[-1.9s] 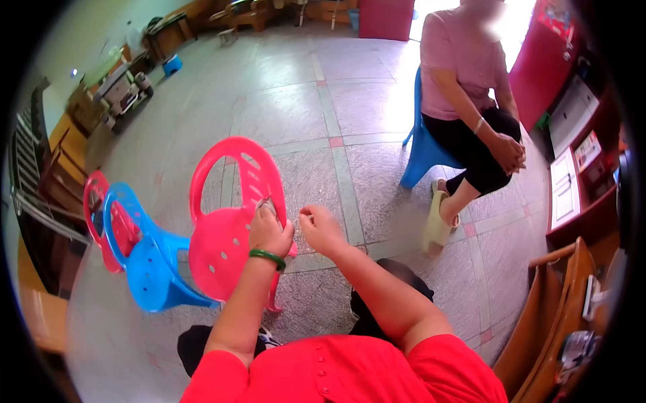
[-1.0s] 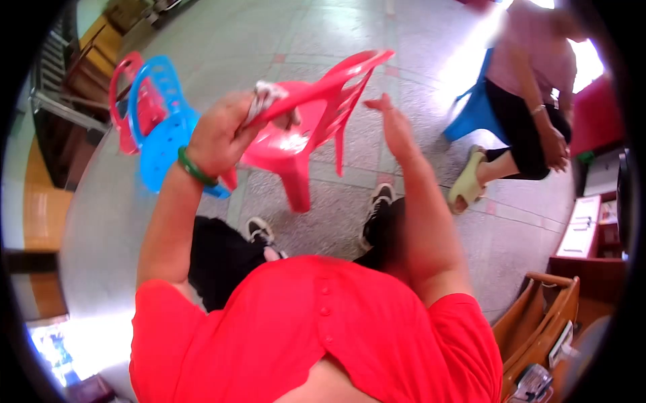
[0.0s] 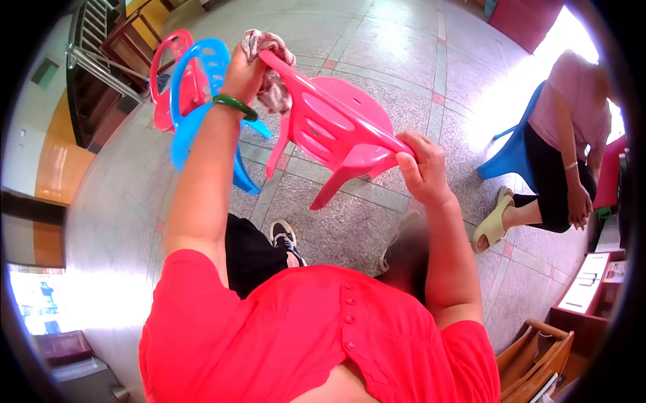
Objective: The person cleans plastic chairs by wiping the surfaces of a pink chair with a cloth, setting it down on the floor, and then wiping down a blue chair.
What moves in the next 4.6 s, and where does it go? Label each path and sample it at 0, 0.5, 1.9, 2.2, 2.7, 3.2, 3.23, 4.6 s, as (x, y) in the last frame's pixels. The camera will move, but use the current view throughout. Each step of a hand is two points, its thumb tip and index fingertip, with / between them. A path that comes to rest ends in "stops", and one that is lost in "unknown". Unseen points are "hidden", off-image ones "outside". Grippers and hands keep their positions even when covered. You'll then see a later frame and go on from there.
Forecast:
pink plastic chair: (333, 131) (364, 144) (391, 144) (392, 138) (388, 137) (416, 138) (415, 138) (406, 133)
grey-brown patterned cloth: (273, 65) (312, 92) (365, 57) (368, 78) (338, 114) (398, 92) (394, 94) (389, 99)
left hand: (272, 50)/(271, 39) (300, 58)/(307, 62) (380, 83)/(380, 68) (370, 111)/(375, 97) (333, 97)/(339, 96) (408, 132)/(413, 114) (401, 137)/(407, 120) (377, 134)/(392, 120)
right hand: (394, 154)/(397, 143) (431, 122)/(422, 140) (441, 103)/(436, 116) (450, 94)/(441, 108) (445, 97)/(439, 114) (462, 96)/(448, 111) (461, 95)/(449, 108) (447, 97)/(439, 114)

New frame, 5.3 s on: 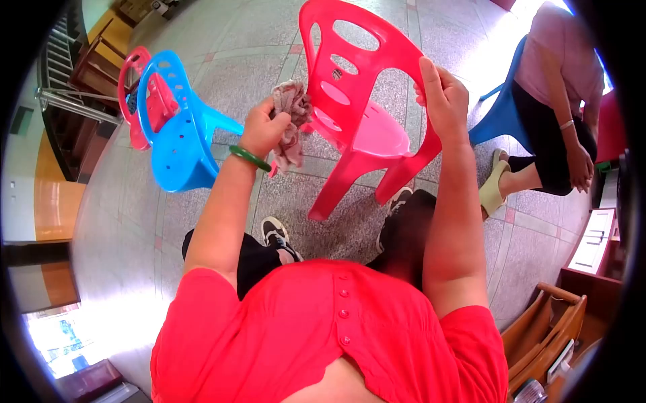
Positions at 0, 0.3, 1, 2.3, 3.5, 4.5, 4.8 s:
pink plastic chair: (358, 116) (357, 115) (355, 118) (356, 121) (368, 113) (373, 119) (371, 114)
grey-brown patterned cloth: (291, 118) (320, 57) (317, 151) (332, 137) (322, 183) (340, 171) (342, 170)
left hand: (288, 113)/(297, 98) (324, 83)/(324, 64) (311, 171)/(327, 155) (328, 163)/(336, 147) (322, 192)/(325, 170) (334, 190)/(335, 171) (335, 189)/(337, 172)
right hand: (420, 61)/(414, 74) (424, 63)/(412, 71) (424, 61)/(416, 75) (420, 64)/(413, 79) (412, 67)/(417, 93) (405, 74)/(411, 91) (404, 74)/(412, 93)

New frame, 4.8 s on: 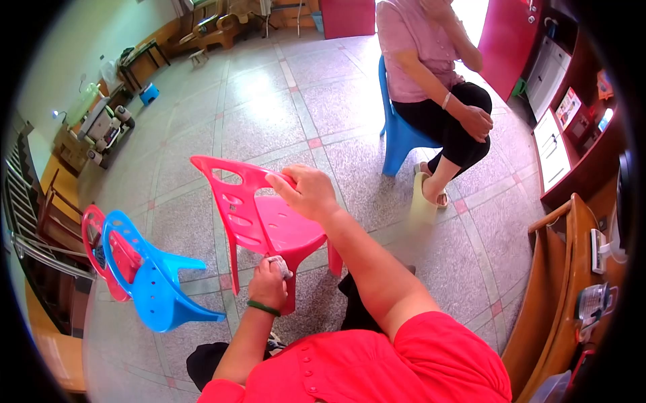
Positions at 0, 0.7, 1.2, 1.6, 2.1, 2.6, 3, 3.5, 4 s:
pink plastic chair: (264, 220) (265, 221) (264, 219) (256, 219) (263, 222) (262, 228) (261, 237) (256, 239) (265, 240)
grey-brown patterned cloth: (280, 266) (280, 266) (281, 266) (275, 282) (232, 248) (246, 252) (265, 277) (272, 254) (277, 308)
left hand: (281, 282)/(276, 269) (283, 284)/(277, 268) (283, 283)/(277, 268) (274, 273)/(276, 260) (234, 257)/(233, 238) (252, 260)/(252, 245) (267, 281)/(275, 274) (285, 272)/(283, 257) (285, 326)/(285, 322)
right hand: (270, 181)/(288, 186) (271, 181)/(288, 188) (270, 179)/(290, 187) (276, 172)/(292, 180) (287, 150)/(292, 165) (284, 154)/(290, 169) (276, 170)/(283, 175) (261, 169)/(274, 187) (271, 153)/(284, 174)

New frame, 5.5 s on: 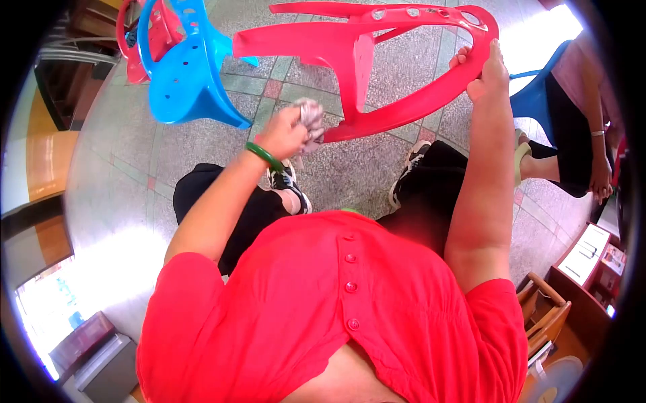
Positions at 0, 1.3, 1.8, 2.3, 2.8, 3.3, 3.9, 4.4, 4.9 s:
pink plastic chair: (363, 60) (353, 53) (377, 50) (415, 53) (407, 60) (411, 60) (398, 59) (412, 56) (411, 58)
grey-brown patterned cloth: (309, 121) (245, 58) (278, 104) (319, 163) (372, 144) (381, 169) (364, 165) stops
left hand: (304, 134)/(318, 124) (244, 75)/(248, 67) (273, 110)/(275, 95) (312, 158)/(332, 151) (353, 143)/(375, 130) (371, 168)/(397, 157) (355, 170)/(378, 158) (355, 169)/(377, 155) (349, 172)/(376, 154)
right hand: (496, 43)/(472, 44) (490, 36)/(462, 44) (486, 36)/(461, 50) (505, 56)/(479, 66) (483, 49)/(456, 56) (481, 49)/(461, 63) (502, 56)/(476, 65) (498, 54)/(471, 66) (482, 49)/(457, 59)

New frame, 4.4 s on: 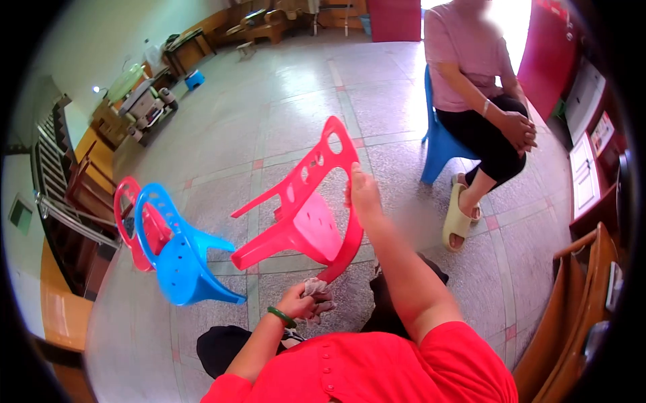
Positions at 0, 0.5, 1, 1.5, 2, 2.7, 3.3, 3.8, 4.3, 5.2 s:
left hand: (314, 302)/(326, 286) (311, 306)/(325, 286) (310, 299)/(320, 285) (308, 298)/(319, 284) (307, 301)/(317, 288) (309, 306)/(323, 291) (302, 298)/(313, 286) (306, 301)/(318, 290) (306, 305)/(315, 292) (306, 306)/(315, 295)

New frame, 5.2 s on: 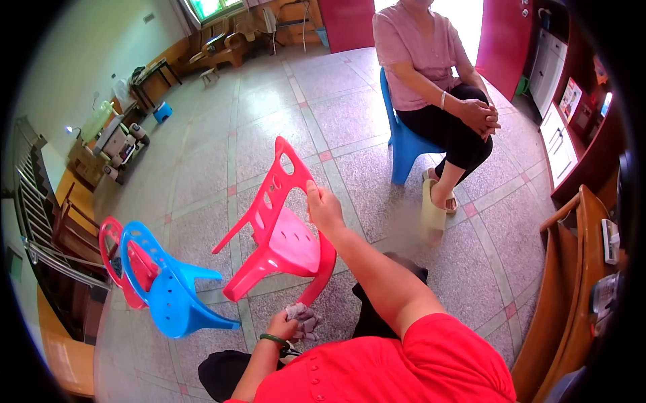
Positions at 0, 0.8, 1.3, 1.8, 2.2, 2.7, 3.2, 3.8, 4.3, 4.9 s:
pink plastic chair: (280, 230) (280, 229) (280, 229) (280, 229) (280, 231) (276, 233) (267, 234) (265, 232) (259, 235) (258, 253)
grey-brown patterned cloth: (304, 319) (304, 319) (304, 319) (303, 319) (303, 319) (301, 320) (297, 318) (288, 303) (285, 313) (273, 298)
left hand: (296, 321)/(303, 309) (296, 320)/(302, 307) (296, 320)/(304, 308) (297, 321)/(304, 308) (295, 320)/(303, 306) (295, 322)/(302, 311) (290, 315)/(295, 304) (283, 313)/(290, 297) (280, 301)/(282, 293) (265, 299)/(266, 283)
right hand: (309, 184)/(308, 201) (309, 184)/(308, 200) (310, 183)/(309, 200) (310, 185)/(308, 201) (308, 185)/(307, 200) (310, 182)/(309, 201) (306, 179)/(304, 197) (290, 193)/(292, 206) (284, 195)/(282, 207) (276, 184)/(277, 203)

